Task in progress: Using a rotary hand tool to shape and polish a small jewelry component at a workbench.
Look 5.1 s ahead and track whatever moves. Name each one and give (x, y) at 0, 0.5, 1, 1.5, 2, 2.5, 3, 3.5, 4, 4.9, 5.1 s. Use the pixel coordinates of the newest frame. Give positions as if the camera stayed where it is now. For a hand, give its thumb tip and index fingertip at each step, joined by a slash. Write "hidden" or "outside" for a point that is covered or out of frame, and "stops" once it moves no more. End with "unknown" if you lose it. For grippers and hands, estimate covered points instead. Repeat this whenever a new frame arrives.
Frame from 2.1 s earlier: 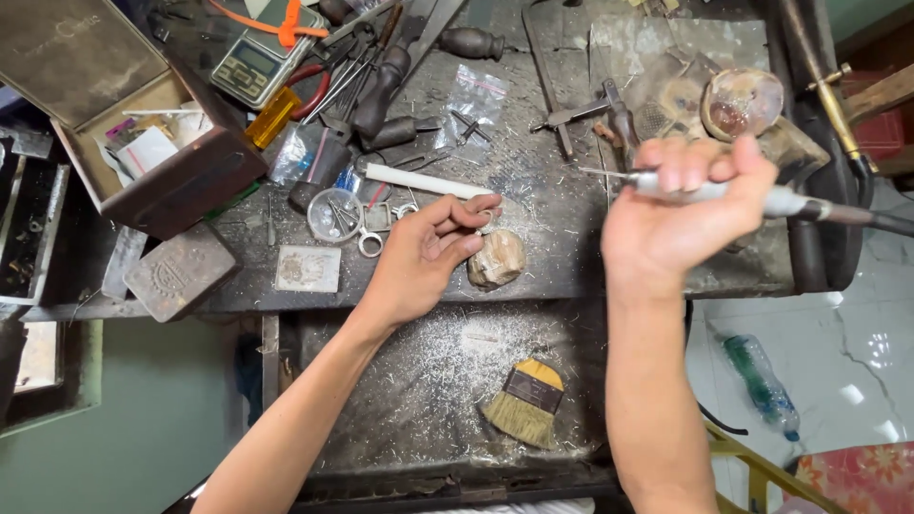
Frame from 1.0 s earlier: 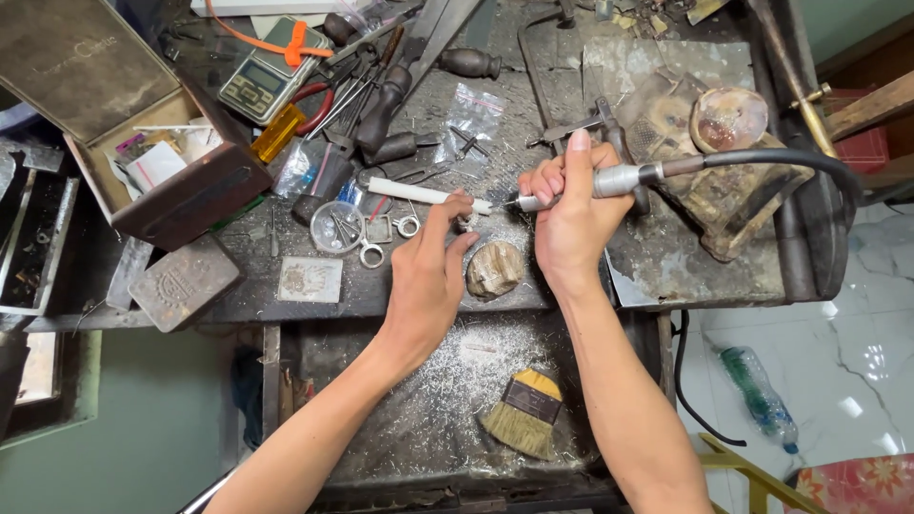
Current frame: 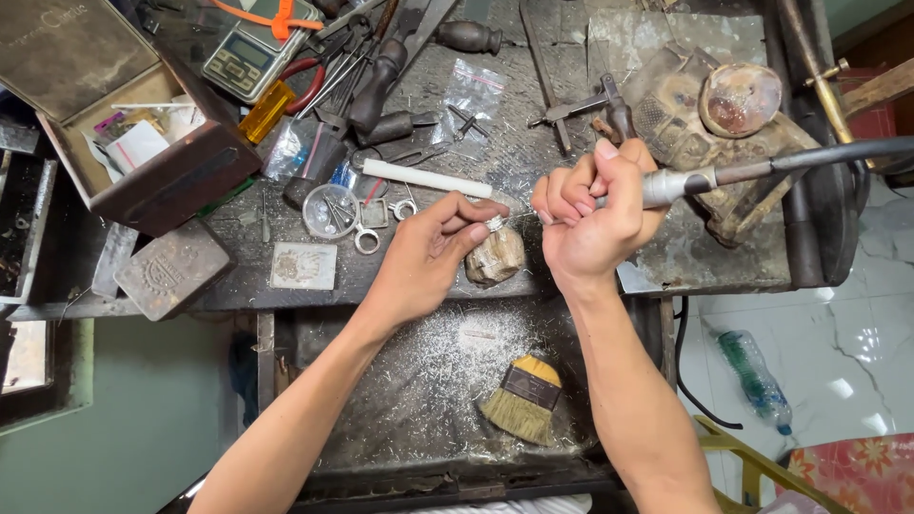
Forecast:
silver flex-shaft rotary handpiece: (641, 191) (636, 190) (629, 191) (629, 196) (627, 201) (626, 201) (635, 207) (619, 186) (594, 185) (639, 200) (639, 198)
small silver ring: (494, 224) (493, 224) (494, 224) (495, 225) (494, 224) (494, 224) (493, 225) (488, 223) (449, 190) (491, 225) (493, 225)
left hand: (487, 229)/(495, 224) (485, 228)/(494, 222) (487, 227)/(496, 230) (487, 226)/(496, 233) (489, 227)/(496, 231) (488, 227)/(495, 232) (486, 230)/(495, 224) (480, 236)/(485, 217) (443, 203)/(436, 173) (489, 234)/(499, 219) (487, 233)/(496, 224)
right hand: (600, 145)/(605, 192) (594, 148)/(601, 194) (579, 152)/(587, 196) (577, 159)/(589, 199) (576, 161)/(586, 202) (575, 161)/(586, 202) (588, 162)/(593, 206) (617, 129)/(597, 173) (586, 129)/(572, 172) (601, 155)/(603, 198) (598, 155)/(602, 199)

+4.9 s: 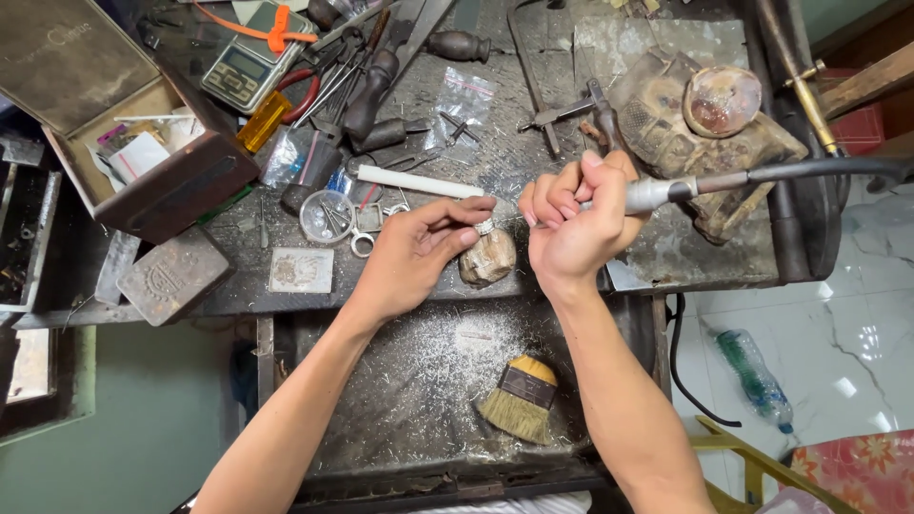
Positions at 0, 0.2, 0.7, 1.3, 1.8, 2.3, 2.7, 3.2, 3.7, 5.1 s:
silver flex-shaft rotary handpiece: (626, 198) (625, 197) (617, 201) (614, 202) (615, 201) (649, 203) (668, 202) (691, 199) (703, 194) (598, 171)
small silver ring: (484, 226) (485, 225) (485, 228) (485, 227) (486, 225) (483, 226) (464, 220) (459, 235) stops
left hand: (481, 234)/(491, 220) (480, 234)/(489, 224) (480, 233)/(486, 232) (479, 234)/(482, 233) (479, 230)/(481, 231) (480, 237)/(484, 230) (462, 235)/(466, 211) (471, 206)/(449, 220) (455, 162)/(501, 157) (452, 258)/(477, 248)
right hand: (588, 156)/(591, 198) (585, 156)/(590, 198) (572, 162)/(579, 202) (564, 166)/(576, 205) (563, 167)/(575, 203) (604, 159)/(608, 198) (630, 158)/(631, 196) (657, 152)/(654, 191) (668, 148)/(664, 187) (580, 119)/(572, 159)

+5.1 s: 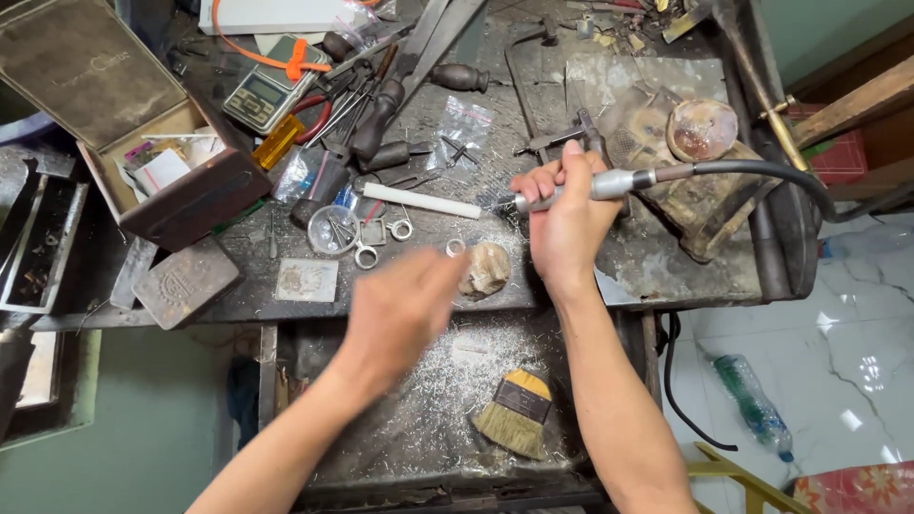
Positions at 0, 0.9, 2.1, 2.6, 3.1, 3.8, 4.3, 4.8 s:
silver flex-shaft rotary handpiece: (586, 190) (617, 195) (612, 214) (603, 227) (595, 229) (614, 224) (602, 225) (597, 230)
small silver ring: (456, 248) (458, 249) (485, 240) stops
left hand: (450, 269)/(473, 260) (448, 268)/(476, 225) (480, 248)/(484, 237) (483, 245)/(483, 252) stops
right hand: (568, 143)/(561, 179) (605, 145)/(592, 182) (570, 179)/(580, 215) (559, 189)/(567, 224) (546, 192)/(558, 227) (564, 191)/(575, 223) (551, 192)/(564, 226) (546, 197)/(561, 229)

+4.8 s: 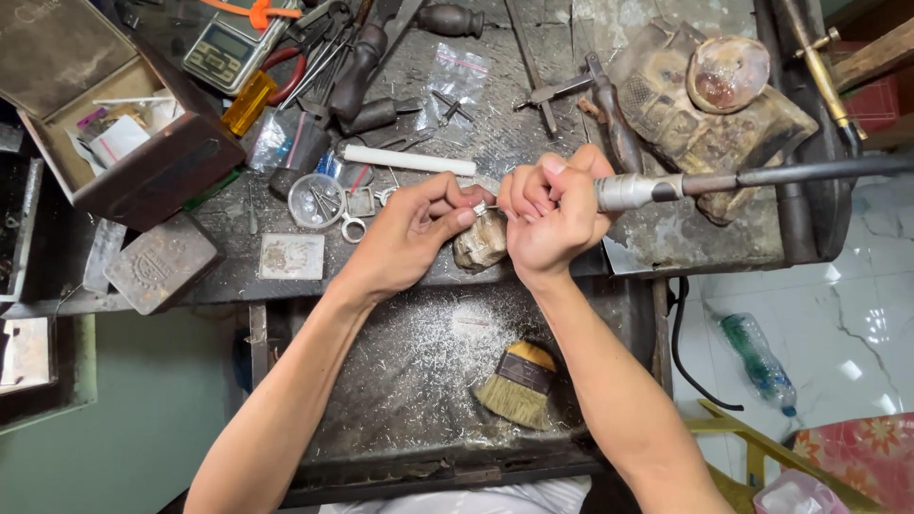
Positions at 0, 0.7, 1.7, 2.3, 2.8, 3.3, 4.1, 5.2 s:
silver flex-shaft rotary handpiece: (604, 194) (614, 192) (608, 192) (602, 191) (613, 186) (644, 157) (576, 151) (608, 179)
right hand: (547, 158)/(564, 194) (557, 156)/(572, 193) (552, 156)/(569, 193) (545, 159)/(561, 193) (560, 153)/(573, 187) (631, 98)/(615, 142) (555, 96)/(548, 138) (558, 133)/(570, 179)

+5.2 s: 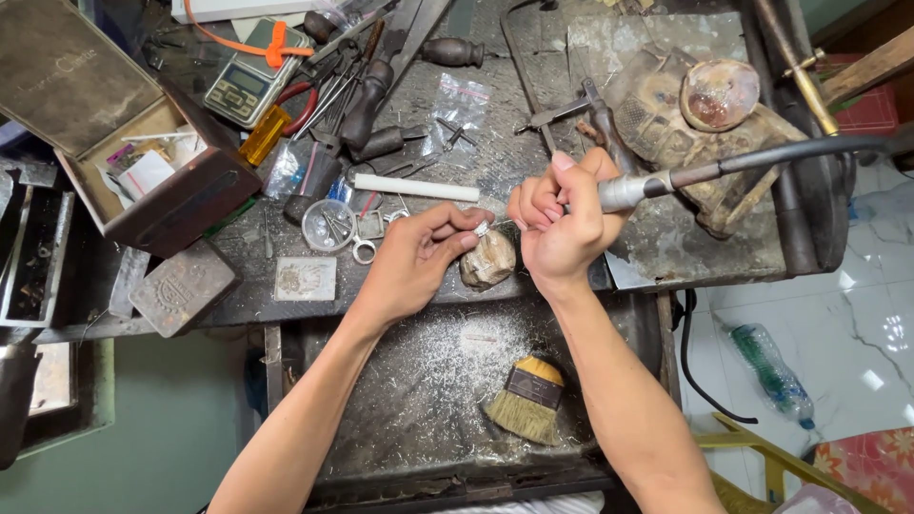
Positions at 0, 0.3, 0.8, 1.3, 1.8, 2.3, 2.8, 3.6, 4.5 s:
right hand: (556, 155)/(570, 198) (551, 162)/(567, 201) (547, 166)/(566, 201) (553, 164)/(569, 204) (539, 172)/(558, 209) (552, 168)/(568, 205) (557, 168)/(572, 206) (549, 171)/(566, 207) (535, 171)/(555, 205)

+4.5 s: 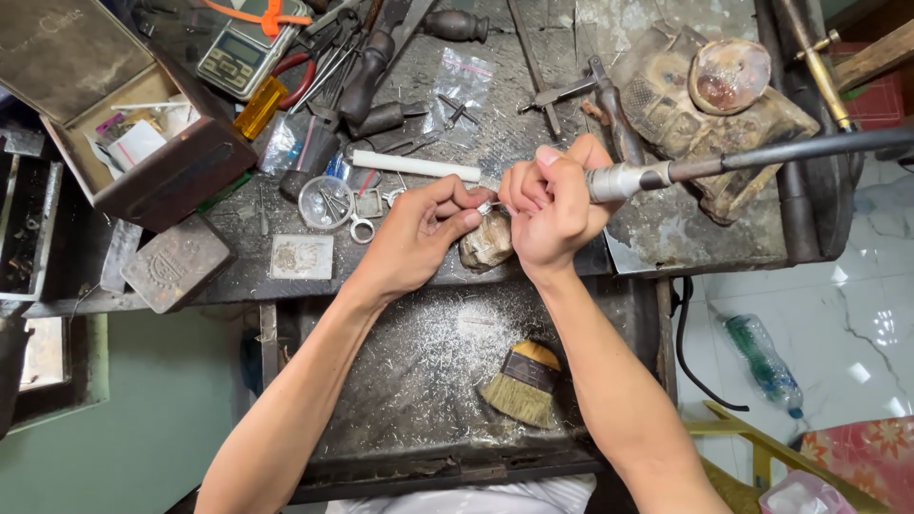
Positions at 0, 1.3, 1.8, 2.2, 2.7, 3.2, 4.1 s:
silver flex-shaft rotary handpiece: (597, 186) (595, 195) (647, 188) (630, 188) (611, 187) (600, 189) (608, 194)
left hand: (480, 214)/(482, 214) (483, 217)/(480, 215) (478, 219)/(479, 206) (480, 222)/(488, 196) (481, 221)/(486, 214) stops
right hand: (540, 150)/(559, 185) (540, 160)/(559, 195) (596, 148)/(608, 187) (573, 153)/(590, 188) (555, 152)/(574, 190) (543, 155)/(563, 191) (552, 155)/(570, 194)

